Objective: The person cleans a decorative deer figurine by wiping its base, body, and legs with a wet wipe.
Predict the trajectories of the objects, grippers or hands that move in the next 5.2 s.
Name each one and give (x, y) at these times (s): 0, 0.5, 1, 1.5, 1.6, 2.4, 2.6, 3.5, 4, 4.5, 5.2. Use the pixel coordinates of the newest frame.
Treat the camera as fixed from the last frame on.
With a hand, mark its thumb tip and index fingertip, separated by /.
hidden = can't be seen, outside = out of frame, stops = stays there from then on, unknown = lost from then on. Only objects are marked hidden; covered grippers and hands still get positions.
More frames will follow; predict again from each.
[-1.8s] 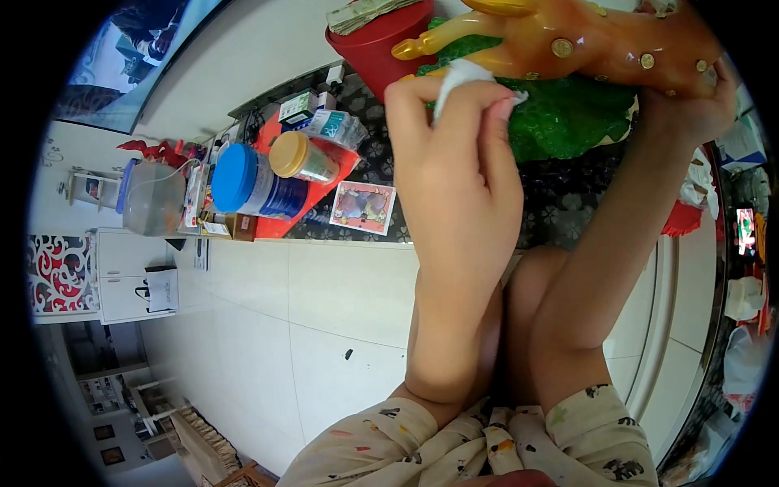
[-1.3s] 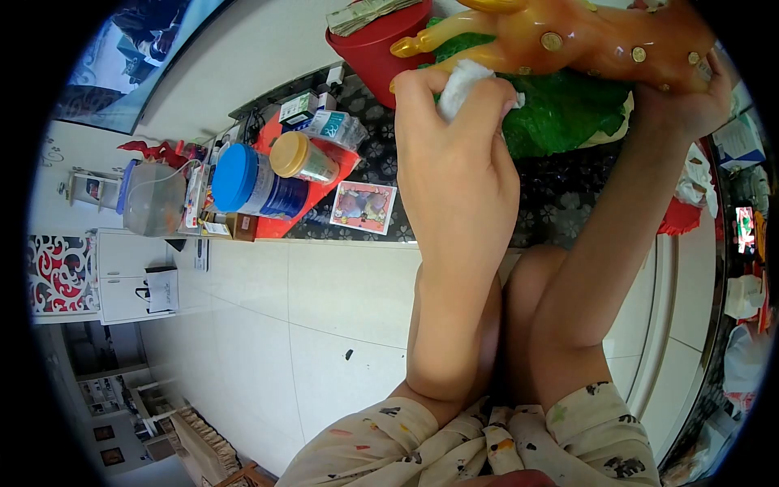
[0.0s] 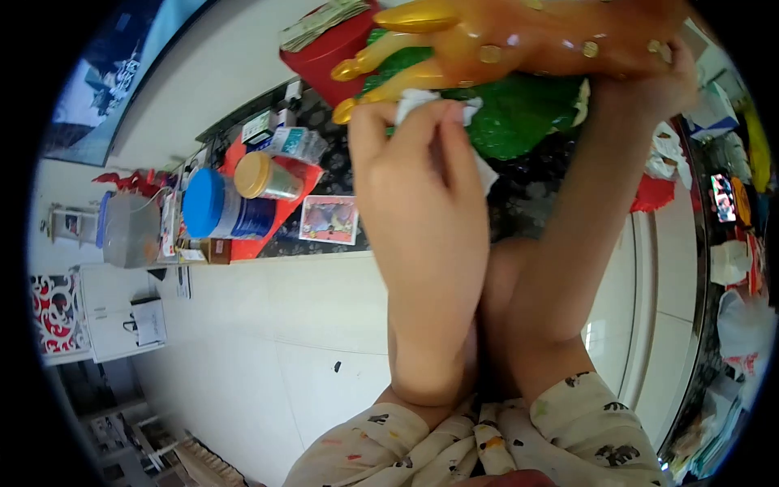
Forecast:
white wet wipe: (426, 107) (441, 122) (424, 118) (388, 125) (390, 122) (403, 100) (414, 97) (428, 95) (432, 89) (430, 100) (446, 100)
left hand: (448, 120)/(449, 116) (445, 113)/(435, 109) (435, 120)/(434, 115) (393, 115)/(394, 108) (399, 116)/(403, 110) (433, 113)/(428, 110) (447, 110)/(442, 107) (455, 120)/(465, 107) (452, 99)/(461, 91) (450, 128)/(469, 97) (456, 119)/(480, 110)
right hand: (668, 41)/(646, 5) (668, 31)/outside (663, 35)/outside (665, 34)/outside (665, 30)/outside (667, 33)/outside (666, 32)/outside (683, 52)/outside (667, 34)/outside (681, 46)/outside (662, 33)/outside

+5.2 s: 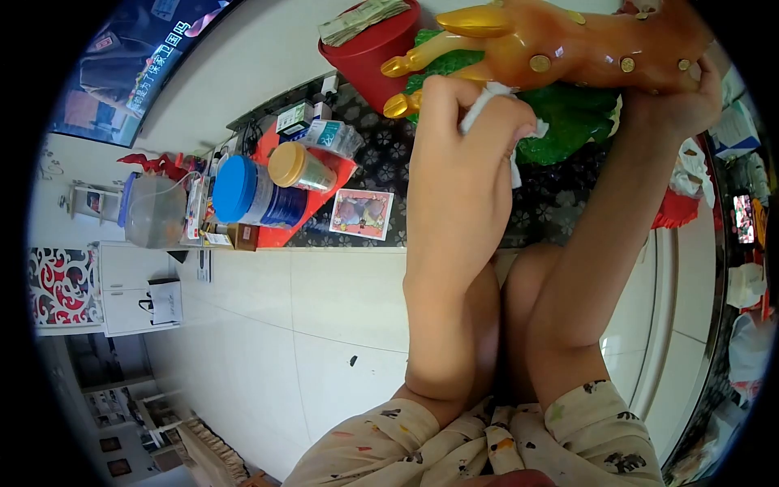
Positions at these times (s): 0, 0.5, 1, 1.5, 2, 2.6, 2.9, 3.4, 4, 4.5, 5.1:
white wet wipe: (493, 106) (436, 156) (382, 147) (390, 178) (448, 189) (440, 174) (443, 147) (469, 123) (482, 108) (490, 110) (460, 96)
left hand: (501, 124)/(525, 118) (291, 139)/(371, 79) (331, 184)/(334, 101) (313, 182)/(315, 122) (436, 181)/(408, 115) (454, 169)/(438, 138) (477, 140)/(461, 121) (513, 132)/(508, 123) (513, 135)/(522, 124) (514, 131)/(524, 128) (478, 108)/(483, 113)
right hand: (692, 52)/(666, 10) (694, 56)/(671, 19) (692, 47)/(664, 10) (693, 47)/(662, 7) (694, 56)/(669, 18) (711, 66)/(674, 13) (713, 66)/(678, 11) unknown

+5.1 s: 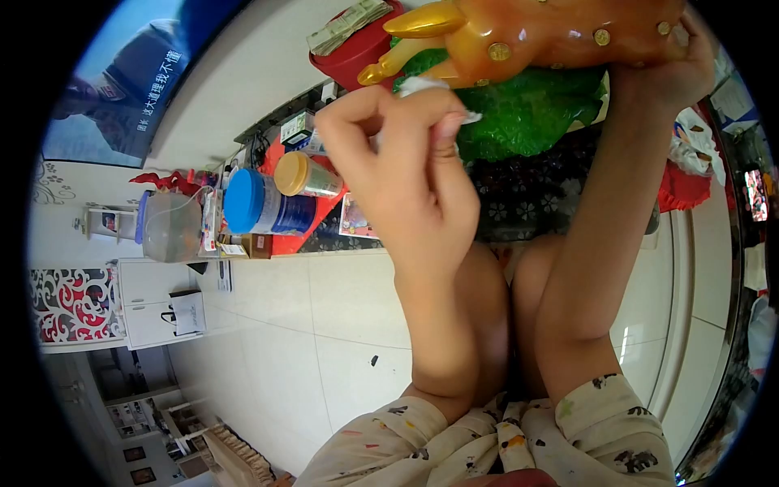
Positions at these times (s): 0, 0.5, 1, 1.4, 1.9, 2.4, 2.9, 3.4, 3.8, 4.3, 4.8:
white wet wipe: (424, 95) (466, 105) (454, 98) (477, 114) (457, 97) (483, 112) (451, 102) (420, 151) (406, 156) (379, 163) (383, 165)
left hand: (442, 103)/(450, 108) (488, 114)/(499, 116) (469, 108)/(480, 113) (497, 125)/(507, 127) (463, 105)/(478, 114) (502, 129)/(506, 130) (457, 107)/(469, 109) (444, 108)/(432, 113) (415, 111)/(403, 116) (392, 130)/(372, 125) (409, 142)/(395, 135)

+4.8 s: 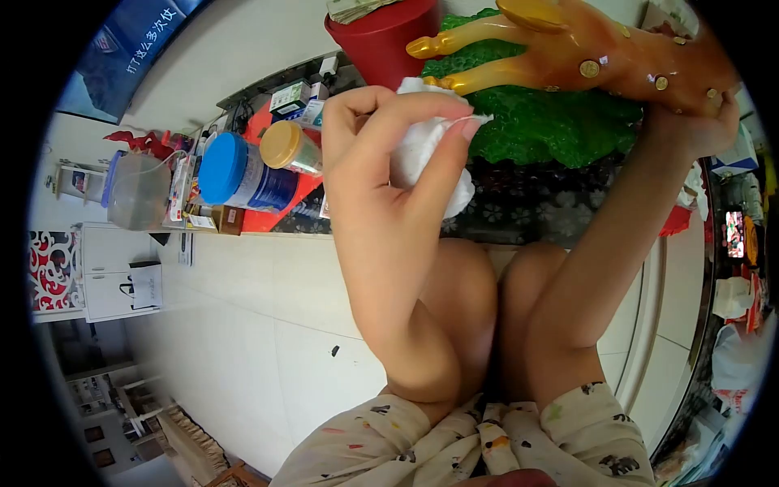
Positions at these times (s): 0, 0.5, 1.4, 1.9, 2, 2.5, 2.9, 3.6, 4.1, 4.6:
white wet wipe: (428, 146) (488, 125) (445, 148) (445, 151) (447, 152) (461, 152) (472, 120) (470, 110) (468, 131) (466, 152)
left hand: (462, 128)/(452, 117) (501, 113)/(492, 105) (472, 125)/(464, 116) (476, 130)/(470, 121) (477, 133)/(472, 122) (489, 133)/(487, 121) (497, 138)/(493, 130) (483, 139)/(490, 126) (481, 160)/(488, 148) (478, 138)/(478, 129)
right hand: (718, 82)/(694, 33) (719, 86)/(695, 36) (731, 102)/(708, 50) stops

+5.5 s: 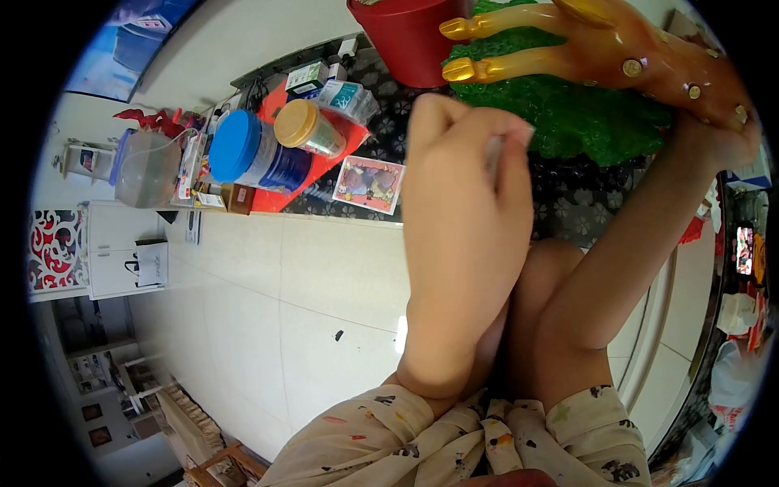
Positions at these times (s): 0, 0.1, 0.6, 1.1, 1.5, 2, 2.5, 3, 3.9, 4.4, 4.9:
white wet wipe: (494, 150) (469, 162) (505, 142) (496, 127) (492, 93) (504, 89) (485, 108) (510, 130) (551, 110) (530, 159) (536, 149)
left hand: (512, 137)/(511, 132) (491, 137)/(491, 132) (518, 127)/(522, 120) (511, 102)/(509, 90) (530, 100)/(528, 86) (538, 101)/(540, 88) (542, 103)/(541, 98) (531, 88)/(519, 79) (543, 111)/(542, 95) (530, 110)/(527, 95) (493, 121)/(473, 43)

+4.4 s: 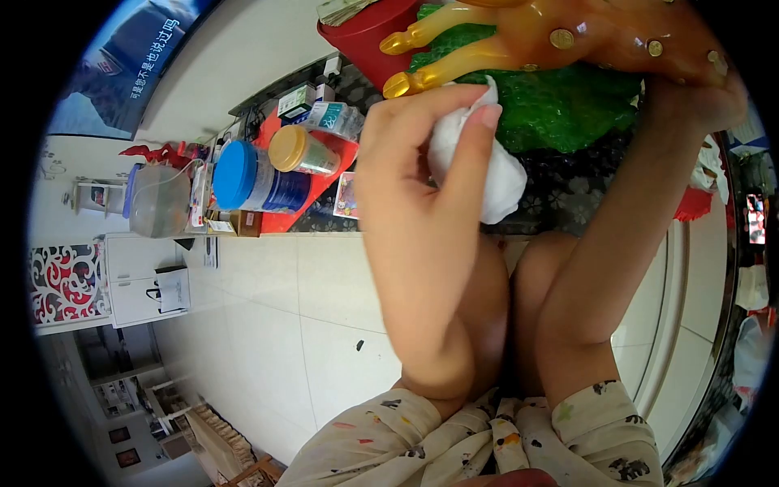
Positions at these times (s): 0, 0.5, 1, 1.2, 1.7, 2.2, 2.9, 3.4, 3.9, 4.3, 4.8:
white wet wipe: (480, 158) (470, 149) (392, 146) (381, 151) (373, 113) (376, 142) (456, 161) (436, 139) (462, 124) (491, 119) (434, 147)
left hand: (470, 109)/(469, 94) (415, 133)/(396, 58) (286, 156)/(323, 82) (300, 145)/(324, 81) (349, 151)/(319, 108) (351, 150)/(329, 118) (452, 174)/(433, 158) (465, 122)/(446, 102) (471, 112)/(468, 89) (478, 119)/(492, 89) (446, 130)/(445, 114)

